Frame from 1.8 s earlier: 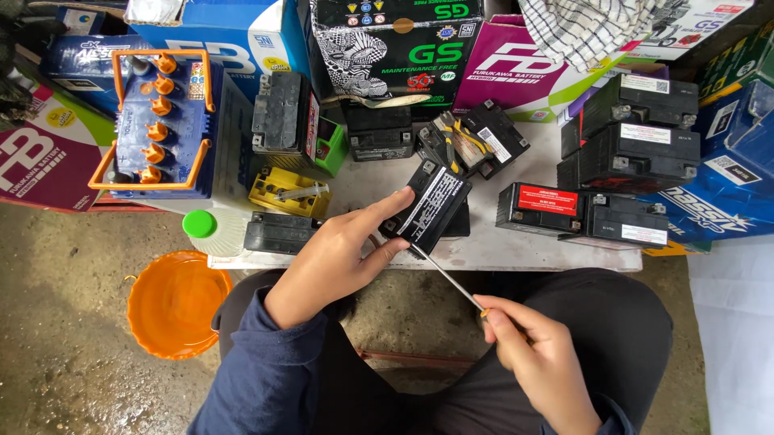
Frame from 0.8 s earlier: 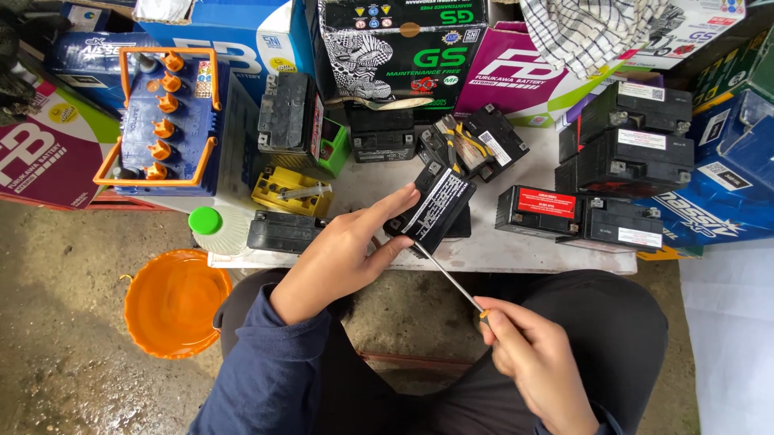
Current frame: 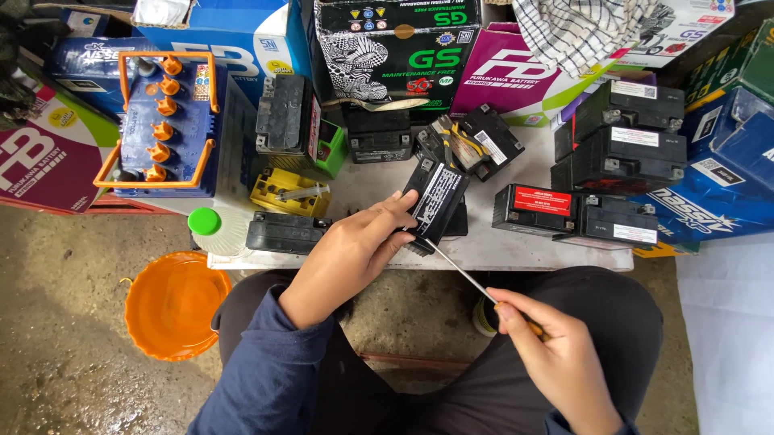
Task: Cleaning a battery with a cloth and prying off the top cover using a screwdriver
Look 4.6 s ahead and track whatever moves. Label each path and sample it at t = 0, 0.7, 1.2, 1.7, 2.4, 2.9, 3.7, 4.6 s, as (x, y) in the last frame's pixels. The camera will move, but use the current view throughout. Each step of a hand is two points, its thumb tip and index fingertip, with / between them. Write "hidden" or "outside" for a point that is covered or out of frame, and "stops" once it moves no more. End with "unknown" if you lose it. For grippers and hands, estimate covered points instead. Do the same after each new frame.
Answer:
screwdriver with black and orange handle: (501, 306) (498, 294) (498, 298) (504, 295) (486, 278) (514, 261) (529, 175) (473, 138)
black battery cover strip with white label: (434, 201) (434, 201) (434, 201) (434, 201) (443, 203) (449, 187) (427, 137) (434, 141)
left hand: (409, 238)/(414, 221) (405, 233)/(419, 213) (410, 236)/(421, 213) (411, 230)/(421, 211) (419, 239)/(423, 213) (411, 213)/(419, 199) (385, 157)/(390, 152) (409, 149)/(405, 151)
right hand: (505, 314)/(491, 294) (502, 301)/(487, 282) (495, 305)/(487, 280) (501, 304)/(492, 277) (484, 286)/(478, 264) (514, 271)/(507, 250) (510, 194)/(516, 171) (462, 158)/(468, 158)

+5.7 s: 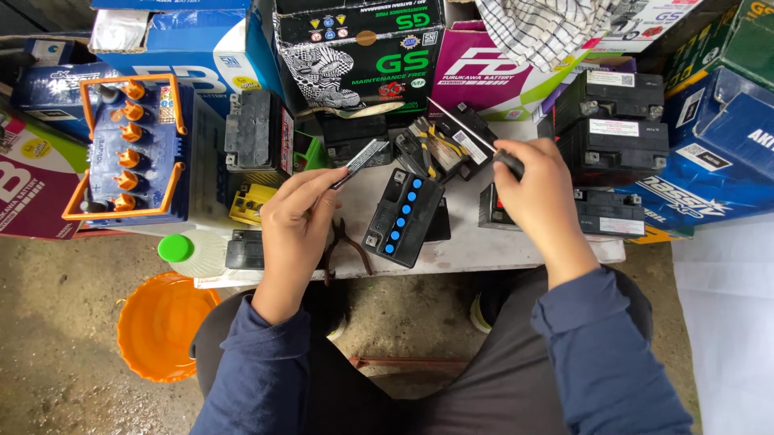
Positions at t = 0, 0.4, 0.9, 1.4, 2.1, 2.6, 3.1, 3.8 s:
screwdriver with black and orange handle: (486, 145) (481, 136) (480, 138) (478, 136) (461, 126) (442, 124) (444, 125) (479, 140)
black battery cover strip with white label: (360, 162) (372, 154) (361, 140) (334, 136) (249, 130) (217, 137) (245, 131) (253, 136)
left hand: (334, 185)/(344, 169) (350, 186)/(362, 161) (338, 185)/(345, 147) (318, 163)/(309, 138) (245, 165)/(233, 153) (208, 157)/(190, 140) (252, 164)/(247, 148) (296, 176)/(281, 148)
right hand: (497, 164)/(496, 144) (489, 150)/(489, 132) (487, 152)/(484, 136) (484, 152)/(492, 126) (447, 146)/(446, 116) (436, 151)/(430, 127) (438, 153)/(431, 133) (430, 169)/(423, 150)

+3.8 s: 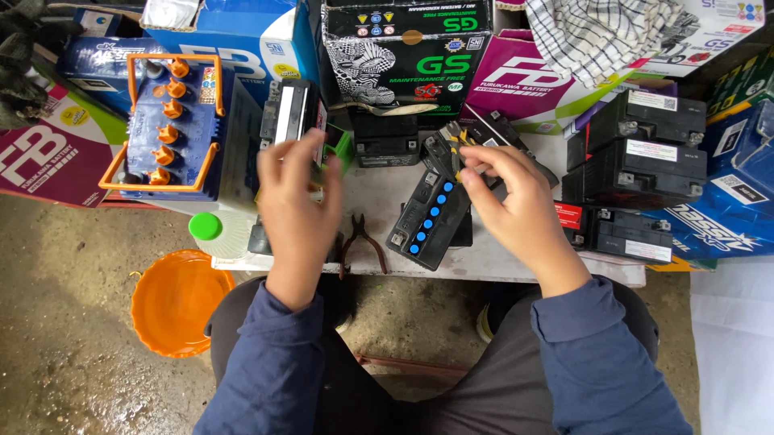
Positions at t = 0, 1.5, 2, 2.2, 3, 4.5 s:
screwdriver with black and orange handle: (508, 146) (508, 146) (508, 146) (508, 146) (519, 150) (641, 158)
small black battery with blue cell caps: (429, 219) (435, 221) (446, 216) (448, 221) (446, 213) (450, 210)
left hand: (331, 166)/(321, 136) (414, 247)/(422, 175) (428, 247)/(433, 161) (432, 253)/(434, 169) (439, 249)/(427, 169) (454, 251)/(447, 164)
right hand: (466, 171)/(462, 152) (422, 275)/(470, 178) (472, 246)/(480, 154) (500, 163)/(510, 128) (524, 170)/(525, 146) (656, 153)/(756, 108)

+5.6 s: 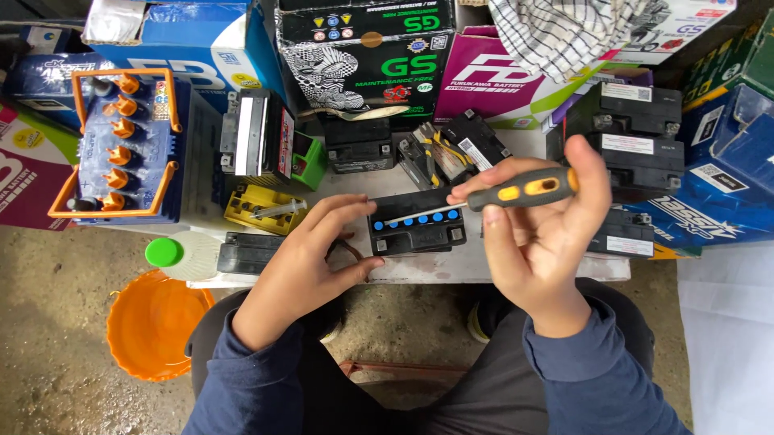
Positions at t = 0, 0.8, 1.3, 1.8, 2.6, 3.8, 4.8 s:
screwdriver with black and orange handle: (484, 201) (473, 214) (485, 237) (477, 228) (473, 209) (424, 200) (438, 194)
small blue cell cap: (377, 225) hidden hidden hidden (346, 216) hidden hidden
left hand: (379, 262)/(375, 207) (375, 260)/(378, 223) (376, 258)/(379, 223) (368, 236)/(377, 220) (352, 222)/(348, 201) (271, 259)/(257, 211) (312, 231)/(315, 188)
right hand: (495, 206)/(572, 145) (519, 213)/(576, 187) (521, 241)/(572, 229) (514, 231)/(557, 215) (516, 204)/(565, 182) (487, 178)/(535, 153) (499, 176)/(549, 149)

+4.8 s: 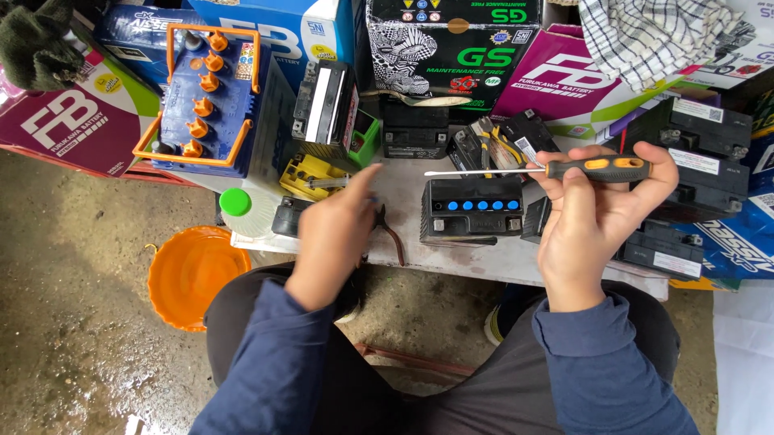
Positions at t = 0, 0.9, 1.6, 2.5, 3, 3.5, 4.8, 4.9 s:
screwdriver with black and orange handle: (544, 170) (571, 188) (583, 199) (576, 184) (571, 186) (569, 183) (581, 180) (583, 180)
left hand: (365, 207)/(376, 166) (385, 218)/(404, 168) (433, 187)/(437, 163) (450, 200)/(456, 172) (449, 198)/(461, 174) (453, 195)/(465, 189) (383, 198)/(395, 199) (389, 197)/(397, 201)
right hand: (570, 174)/(632, 150) (603, 190)/(678, 159) (618, 196)/(721, 162) (608, 185)/(672, 145) (604, 184)/(659, 152) (601, 183)/(651, 155) (617, 184)/(674, 157) (619, 184)/(675, 157)

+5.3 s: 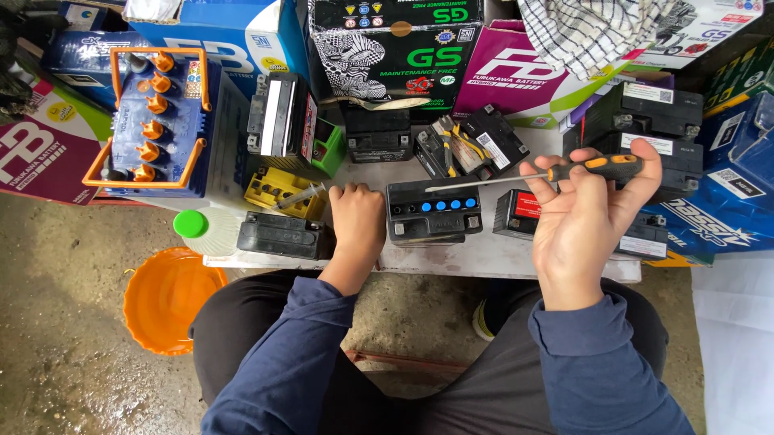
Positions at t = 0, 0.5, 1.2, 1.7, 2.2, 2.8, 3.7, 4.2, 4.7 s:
screwdriver with black and orange handle: (544, 175) (546, 176) (575, 173) (559, 184) (552, 183) (549, 187) (549, 188) (547, 190) (542, 188)
left hand: (368, 208)/(374, 213) (360, 213)/(368, 219) (343, 170)/(358, 148) (412, 198)/(421, 181) (420, 199)/(426, 176) (424, 201)/(431, 188) (424, 202)/(431, 195) stops
right hand: (576, 175)/(631, 145) (577, 179)/(632, 145) (609, 171)/(682, 128) (591, 182)/(682, 129) (581, 182)/(651, 146) (579, 191)/(638, 154) (580, 190)/(638, 156) (578, 187)/(629, 157) (573, 186)/(618, 160)

